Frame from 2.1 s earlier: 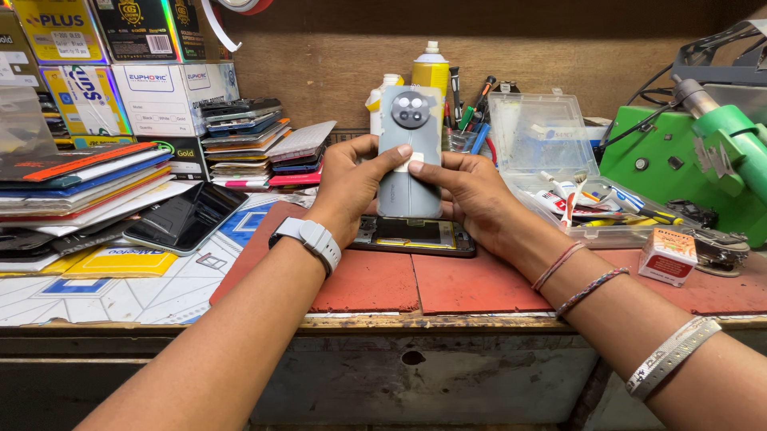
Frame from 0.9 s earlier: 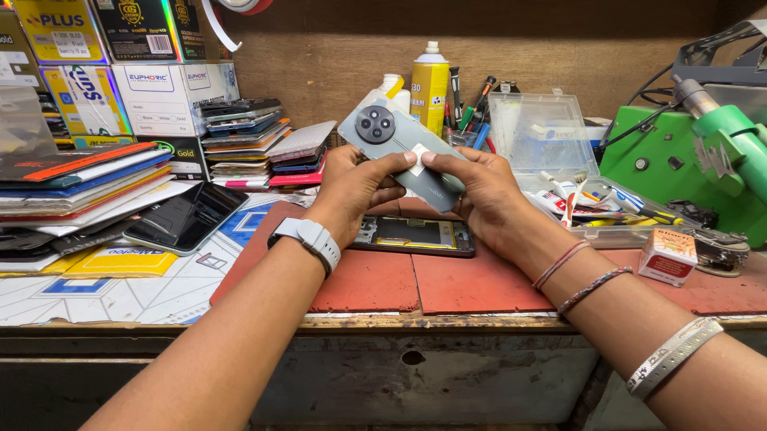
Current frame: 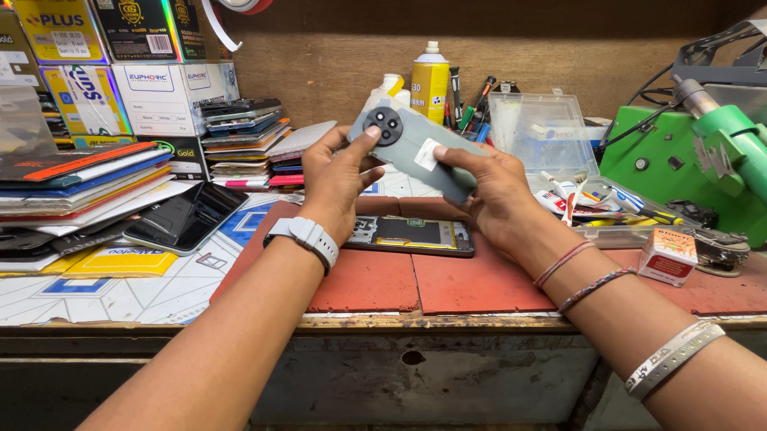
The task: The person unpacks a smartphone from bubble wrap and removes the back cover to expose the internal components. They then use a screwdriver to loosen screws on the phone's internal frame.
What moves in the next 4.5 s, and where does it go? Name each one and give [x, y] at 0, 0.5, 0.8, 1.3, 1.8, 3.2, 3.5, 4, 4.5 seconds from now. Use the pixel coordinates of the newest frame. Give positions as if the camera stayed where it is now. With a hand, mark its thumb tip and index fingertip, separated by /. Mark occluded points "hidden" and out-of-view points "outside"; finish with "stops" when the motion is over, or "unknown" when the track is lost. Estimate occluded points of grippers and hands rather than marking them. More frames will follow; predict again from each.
grey phone back cover: [418, 147] [413, 148] [386, 162] [370, 176] [377, 185] [394, 194] [395, 198] [396, 200] [403, 199]
thin metal pry tool: hidden hidden hidden hidden hidden [449, 162] [446, 186] [437, 188] [440, 159]
left hand: [375, 128]/[375, 132] [360, 128]/[375, 142] [334, 135]/[349, 125] [327, 139]/[337, 137] [340, 131]/[355, 140] [359, 134]/[381, 136] [369, 136]/[392, 142] [373, 138]/[396, 147] [387, 132]/[403, 149]
right hand: [443, 154]/[448, 147] [423, 167]/[425, 152] [446, 182]/[417, 153] [481, 203]/[475, 197] [493, 189]/[486, 171] [454, 160]/[454, 146] [439, 158]/[450, 156] [437, 158]/[448, 153] [421, 163]/[422, 147]

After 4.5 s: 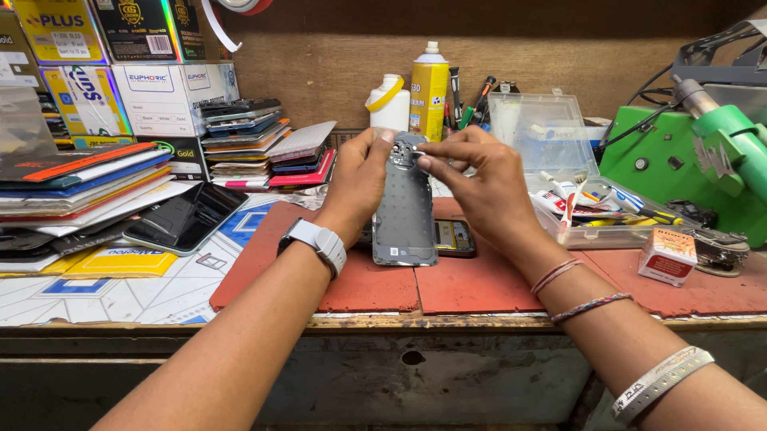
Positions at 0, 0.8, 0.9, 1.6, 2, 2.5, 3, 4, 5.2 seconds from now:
grey phone back cover: [404, 199] [407, 200] [406, 200] [406, 200] [407, 200] [399, 203] [397, 203] [378, 169] [432, 170]
left hand: [388, 132]/[404, 148] [392, 129]/[394, 150] [393, 128]/[395, 150] [391, 128]/[393, 150] [391, 129]/[394, 153] [391, 136]/[407, 152] [385, 135]/[398, 153] [334, 157]/[317, 142] [430, 218]/[415, 208]
right hand: [422, 163]/[423, 147] [422, 171]/[423, 157] [423, 172]/[424, 157] [419, 172]/[420, 165] [421, 171]/[420, 161] [423, 171]/[422, 162] [423, 176]/[422, 169] [477, 180]/[460, 163] [465, 169]/[465, 139]

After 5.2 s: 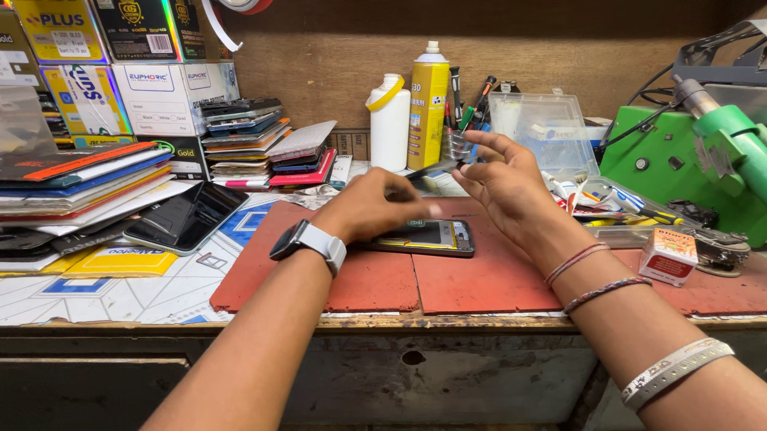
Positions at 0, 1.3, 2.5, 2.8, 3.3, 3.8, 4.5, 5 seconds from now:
grey phone back cover: [431, 170] hidden hidden hidden hidden hidden [438, 187] [438, 187]
opened smartphone body: [412, 237] [416, 187] [422, 183] [422, 183] [423, 184] [415, 217] [416, 240] [416, 241]
left hand: [430, 218]/[415, 208] [375, 159]/[376, 158] [391, 142]/[398, 124] [391, 142]/[398, 124] [392, 142]/[396, 125] [378, 184]/[389, 172] [390, 207]/[388, 205] [392, 211]/[395, 203]
right hand: [464, 169]/[465, 139] [447, 194]/[427, 184] [445, 189]/[427, 171] [445, 189]/[427, 169] [445, 189]/[427, 170] [429, 203]/[419, 191] [432, 220]/[432, 222] [432, 219]/[435, 224]

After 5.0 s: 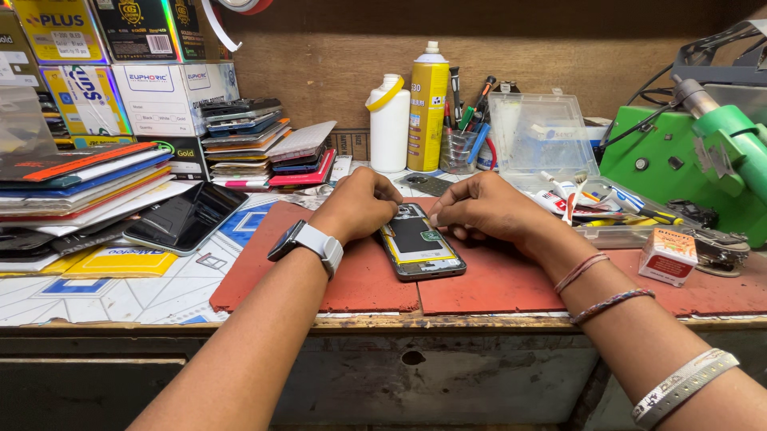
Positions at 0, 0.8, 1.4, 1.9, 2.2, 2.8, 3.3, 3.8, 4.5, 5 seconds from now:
yellow and black screwdriver: hidden hidden hidden hidden [642, 215] [625, 182] [514, 118] [464, 177] [474, 166] [481, 163]
left hand: [393, 210]/[396, 203] [393, 210]/[399, 204] [393, 209]/[401, 204] [394, 209]/[401, 203] [394, 209]/[403, 204] [394, 209]/[403, 204] [393, 212]/[405, 205] [441, 210]/[447, 207] [445, 211]/[450, 214] [443, 218]/[454, 208]
right hand: [433, 219]/[436, 224] [437, 221]/[439, 223] [577, 186]/[577, 174] [609, 206]/[583, 188] [619, 201]/[572, 193] [623, 192]/[602, 160] [528, 124]/[525, 60] [473, 169]/[484, 125] [479, 159]/[505, 127] [485, 157]/[513, 119]

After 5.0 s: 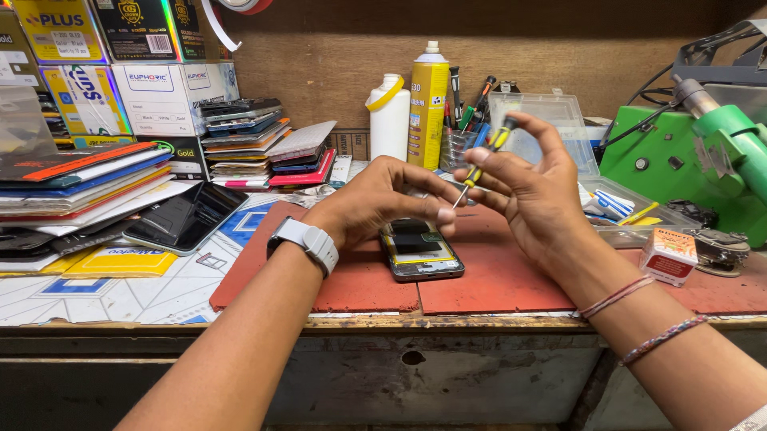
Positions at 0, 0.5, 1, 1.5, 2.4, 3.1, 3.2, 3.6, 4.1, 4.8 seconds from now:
yellow and black screwdriver: [482, 163] [429, 184] [406, 192] [403, 195] [424, 193] [415, 192] stops
left hand: [444, 218]/[454, 207] [422, 183]/[429, 194] [392, 217]/[403, 212] [385, 245]/[411, 218] [413, 254]/[421, 233] [424, 221]/[425, 210] [417, 219]/[428, 203] [425, 221]/[425, 211] [420, 214]/[424, 207] [411, 213]/[422, 204]
right hand: [486, 156]/[513, 119] [438, 183]/[442, 120] [409, 198]/[411, 130] [407, 202]/[407, 129] [417, 186]/[421, 131] [417, 184]/[413, 129] [417, 183]/[414, 127] [425, 175]/[417, 130] [442, 176]/[417, 130] [442, 187]/[419, 129]

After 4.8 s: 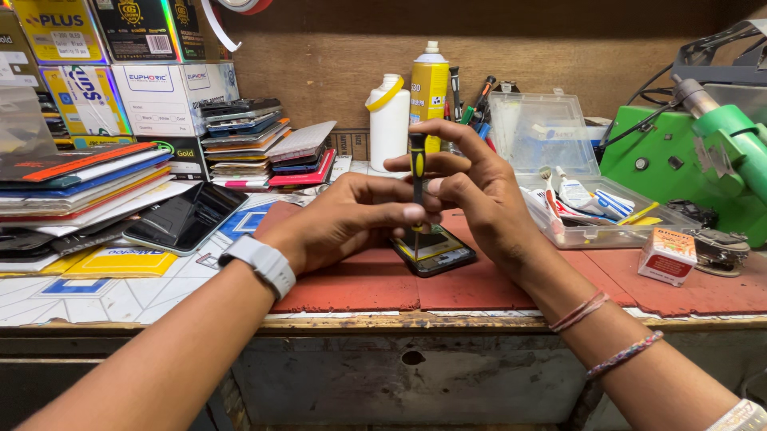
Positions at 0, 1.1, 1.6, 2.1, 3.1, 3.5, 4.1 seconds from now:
left hand: [410, 213]/[421, 205] [423, 213]/[414, 215] [420, 215]/[423, 210] [405, 214]/[417, 210] [422, 213]/[424, 217] [428, 214]/[415, 216] [408, 212]/[420, 207]
right hand: [442, 188]/[418, 130] [443, 189]/[410, 122] [446, 200]/[417, 124] stops

